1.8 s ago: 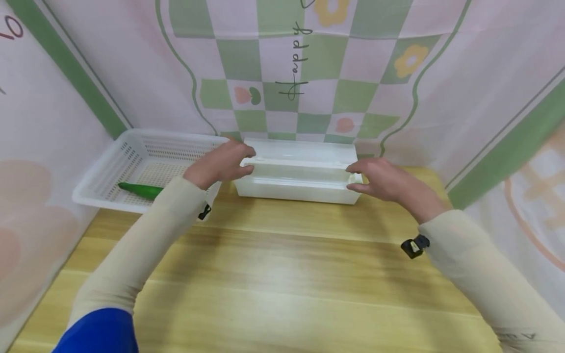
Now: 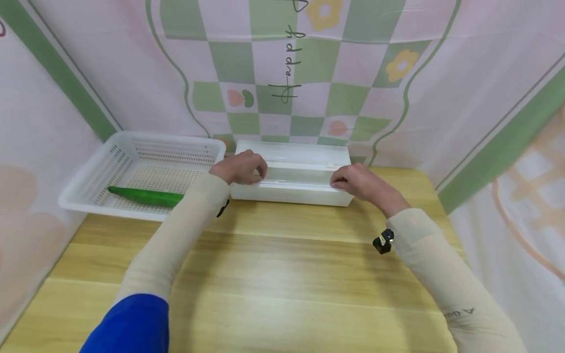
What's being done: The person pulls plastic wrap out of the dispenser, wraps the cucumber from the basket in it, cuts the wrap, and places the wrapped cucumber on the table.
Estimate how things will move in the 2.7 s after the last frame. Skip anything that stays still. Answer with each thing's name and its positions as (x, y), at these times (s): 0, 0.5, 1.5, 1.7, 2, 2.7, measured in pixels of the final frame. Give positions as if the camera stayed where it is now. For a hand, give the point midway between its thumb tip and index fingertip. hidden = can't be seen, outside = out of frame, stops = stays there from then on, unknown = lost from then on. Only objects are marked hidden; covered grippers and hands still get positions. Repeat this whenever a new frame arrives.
right hand: (344, 186) (345, 186) (332, 178) (321, 175) (313, 180) (326, 179)

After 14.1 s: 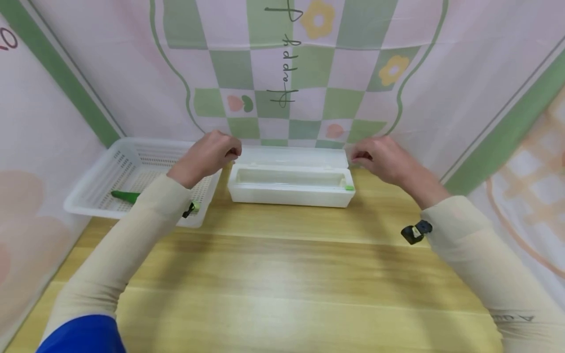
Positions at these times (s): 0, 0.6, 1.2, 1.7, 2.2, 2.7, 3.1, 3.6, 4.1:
clear plastic wrap: (294, 167) (296, 163) (296, 156) (297, 149) (298, 145) (299, 150) (298, 166) (297, 201) (297, 226)
left hand: (248, 157) (246, 149) (243, 137) (240, 123) (237, 114) (231, 124) (225, 155) (223, 221) (227, 269)
right hand: (364, 162) (372, 154) (379, 140) (386, 125) (394, 118) (404, 128) (411, 167) (408, 231) (392, 279)

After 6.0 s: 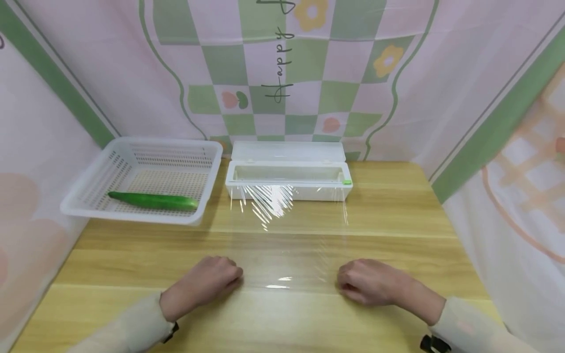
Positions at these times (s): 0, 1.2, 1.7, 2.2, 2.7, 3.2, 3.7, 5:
left hand: (245, 282) (233, 286) (237, 264) (225, 226) (193, 193) (162, 187) (151, 195) (156, 200)
right hand: (358, 292) (365, 294) (364, 243) (369, 197) (366, 184) (365, 183) (362, 184) (360, 183)

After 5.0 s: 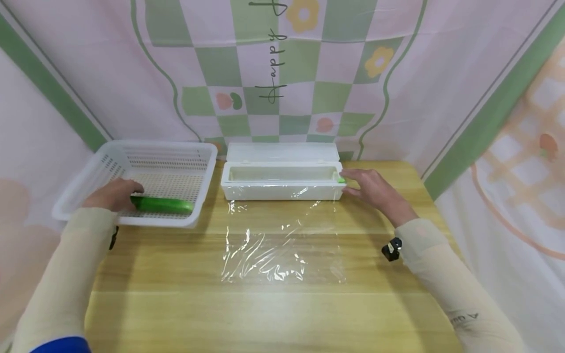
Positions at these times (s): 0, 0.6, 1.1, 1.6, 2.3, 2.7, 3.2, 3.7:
green cucumber: (150, 204) (151, 203) (151, 197) (144, 192) (144, 182) (161, 178) (192, 183) (224, 187)
left hand: (151, 203) (152, 211) (152, 201) (143, 194) (142, 186) (159, 183) (189, 187) (219, 192)

